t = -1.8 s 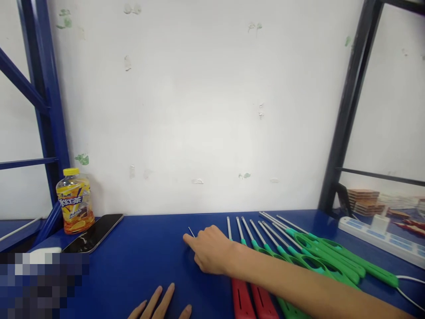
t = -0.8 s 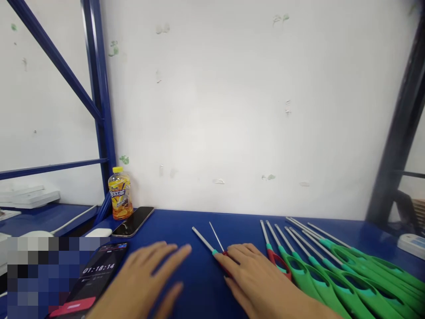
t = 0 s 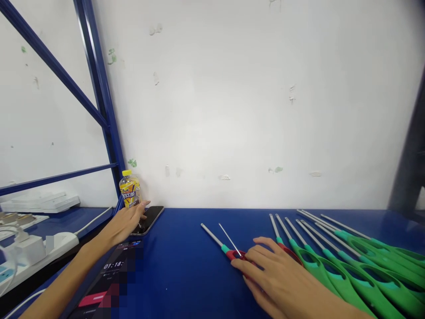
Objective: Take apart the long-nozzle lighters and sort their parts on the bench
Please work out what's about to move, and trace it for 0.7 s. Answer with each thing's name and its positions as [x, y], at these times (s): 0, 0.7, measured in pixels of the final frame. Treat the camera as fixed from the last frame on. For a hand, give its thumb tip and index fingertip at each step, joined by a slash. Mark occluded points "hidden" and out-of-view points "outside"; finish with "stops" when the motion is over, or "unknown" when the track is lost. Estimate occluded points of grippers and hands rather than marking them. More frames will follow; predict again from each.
left hand: [146, 202]/[150, 204] [139, 219]/[147, 212]

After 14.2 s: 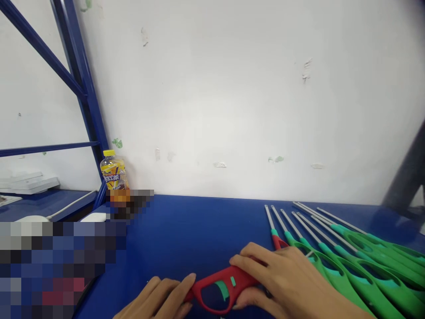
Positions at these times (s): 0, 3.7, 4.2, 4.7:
thin metal screwdriver: [309, 254] [306, 269] [305, 273] [305, 273]
red lighter body shell: [224, 289] [215, 286] [216, 296] [217, 297]
green lighter trigger: [222, 289] [199, 286] [200, 292] [200, 299]
clear lighter fuel tank: hidden [225, 277] [225, 285] [224, 287]
right hand: [235, 304]/[234, 269] [235, 281]/[224, 274] [231, 287]/[226, 283] [233, 290]/[227, 284]

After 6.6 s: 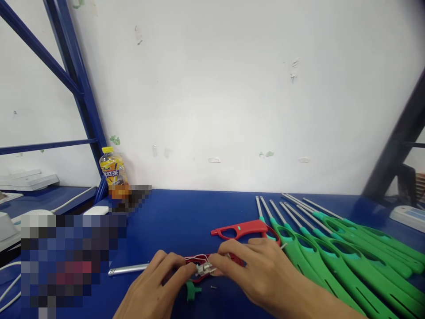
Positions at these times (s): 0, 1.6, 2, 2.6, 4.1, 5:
thin metal screwdriver: [284, 246] hidden hidden [298, 251] [339, 249] [325, 250]
red lighter body shell: [206, 263] [209, 262] [212, 263] [211, 263] [212, 247] [212, 247]
red lighter cover half with green switch: [242, 229] [242, 229] [242, 229] [242, 229] [237, 223] [235, 220]
long metal lighter nozzle with wires: [131, 269] [139, 264] [128, 272] [112, 284] [106, 306] [107, 302]
clear lighter fuel tank: [209, 268] [218, 280] [233, 292] stops
small metal lever clip: [200, 269] hidden [199, 302] stops
right hand: [223, 261]/[214, 261] [225, 284]/[233, 284] [228, 270]/[232, 268] [230, 270]/[227, 251] [257, 224]/[259, 225] [250, 230]/[251, 227]

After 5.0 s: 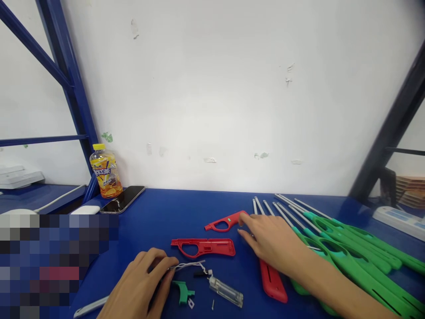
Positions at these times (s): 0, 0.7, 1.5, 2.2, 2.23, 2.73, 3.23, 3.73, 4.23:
red lighter body shell: [205, 247] [205, 247] [205, 247] [209, 253] [209, 253] [207, 254] [208, 255] [220, 228] [221, 221]
red lighter cover half with green switch: [230, 221] [229, 225] [229, 227] [218, 235] [217, 235] [211, 250] [210, 251] [222, 224] [225, 217]
left hand: [173, 272]/[178, 262] [175, 282]/[186, 246] [175, 281]/[185, 246] [179, 281]/[185, 244] [179, 281]/[185, 243] [179, 283]/[184, 242] [177, 281]/[183, 241] [176, 280]/[185, 246] unknown
right hand: [244, 230]/[245, 227] [236, 233]/[233, 225] [235, 229]/[232, 227] [247, 237]/[218, 224] [246, 238]/[217, 225] [220, 260]/[209, 244] [217, 264]/[208, 247] [232, 232]/[229, 226] [235, 228]/[231, 228]

